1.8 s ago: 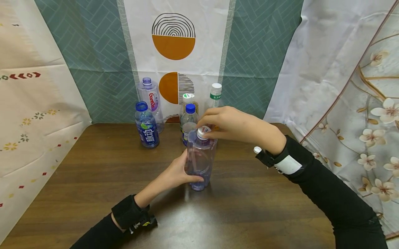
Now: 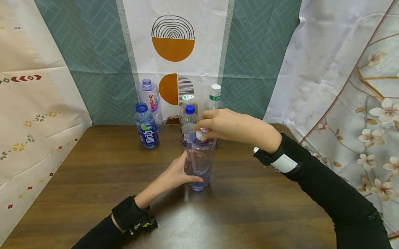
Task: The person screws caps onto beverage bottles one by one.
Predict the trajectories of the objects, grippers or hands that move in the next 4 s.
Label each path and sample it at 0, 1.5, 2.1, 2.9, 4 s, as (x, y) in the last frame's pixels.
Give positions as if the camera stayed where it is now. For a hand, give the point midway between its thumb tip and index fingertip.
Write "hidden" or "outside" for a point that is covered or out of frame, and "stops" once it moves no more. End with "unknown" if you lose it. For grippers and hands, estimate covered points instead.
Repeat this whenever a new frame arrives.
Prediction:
right hand: (198, 137) (198, 135) (208, 135) (225, 160) (226, 170)

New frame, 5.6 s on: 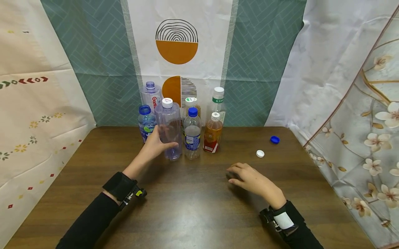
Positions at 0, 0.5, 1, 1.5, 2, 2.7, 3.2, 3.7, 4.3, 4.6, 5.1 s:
blue labeled drink bottle: (147, 125) (147, 125) (147, 125) (147, 125) (147, 125) (147, 125) (149, 129) (148, 130) (153, 142) (175, 153) (204, 168)
left hand: (170, 136) (171, 133) (173, 133) (171, 137) (154, 146) (141, 129) (145, 127) (144, 128) (152, 141) (174, 151) (204, 165)

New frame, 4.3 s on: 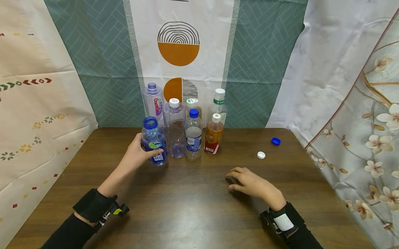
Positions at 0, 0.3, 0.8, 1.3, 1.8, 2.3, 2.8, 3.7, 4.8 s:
blue labeled drink bottle: (155, 142) (176, 153) (205, 169) (209, 172) stops
left hand: (153, 141) (175, 152) (205, 166) (208, 170) stops

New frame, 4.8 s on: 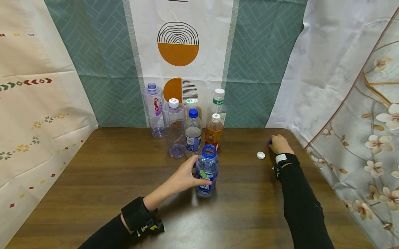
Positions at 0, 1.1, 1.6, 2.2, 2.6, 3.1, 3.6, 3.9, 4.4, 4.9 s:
wide blue bottle cap: (271, 142) (260, 136) (250, 137) (234, 137) (223, 142) (212, 146) (210, 148) stops
right hand: (269, 143) (258, 135) (247, 136) (230, 137) (221, 142) (210, 149) (207, 152) stops

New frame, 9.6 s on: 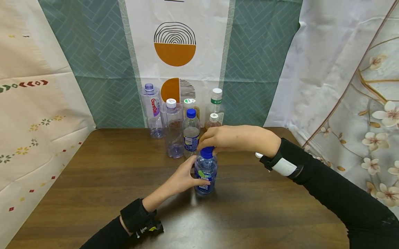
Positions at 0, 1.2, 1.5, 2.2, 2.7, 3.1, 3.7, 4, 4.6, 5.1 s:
blue labeled drink bottle: (205, 172) (205, 172) (205, 172) (205, 172) (206, 172) (205, 172) (201, 169) (189, 162) (176, 154) (177, 154)
wide blue bottle cap: (207, 151) (206, 151) (207, 151) (208, 151) (208, 150) (208, 150) (202, 148) (189, 141) (175, 134) (175, 133)
left hand: (205, 169) (205, 168) (205, 169) (205, 169) (205, 170) (206, 170) (201, 167) (188, 161) (174, 153) (174, 154)
right hand: (206, 154) (205, 155) (205, 154) (206, 153) (216, 155) (220, 169) (222, 176) (221, 176) (221, 178) (221, 179)

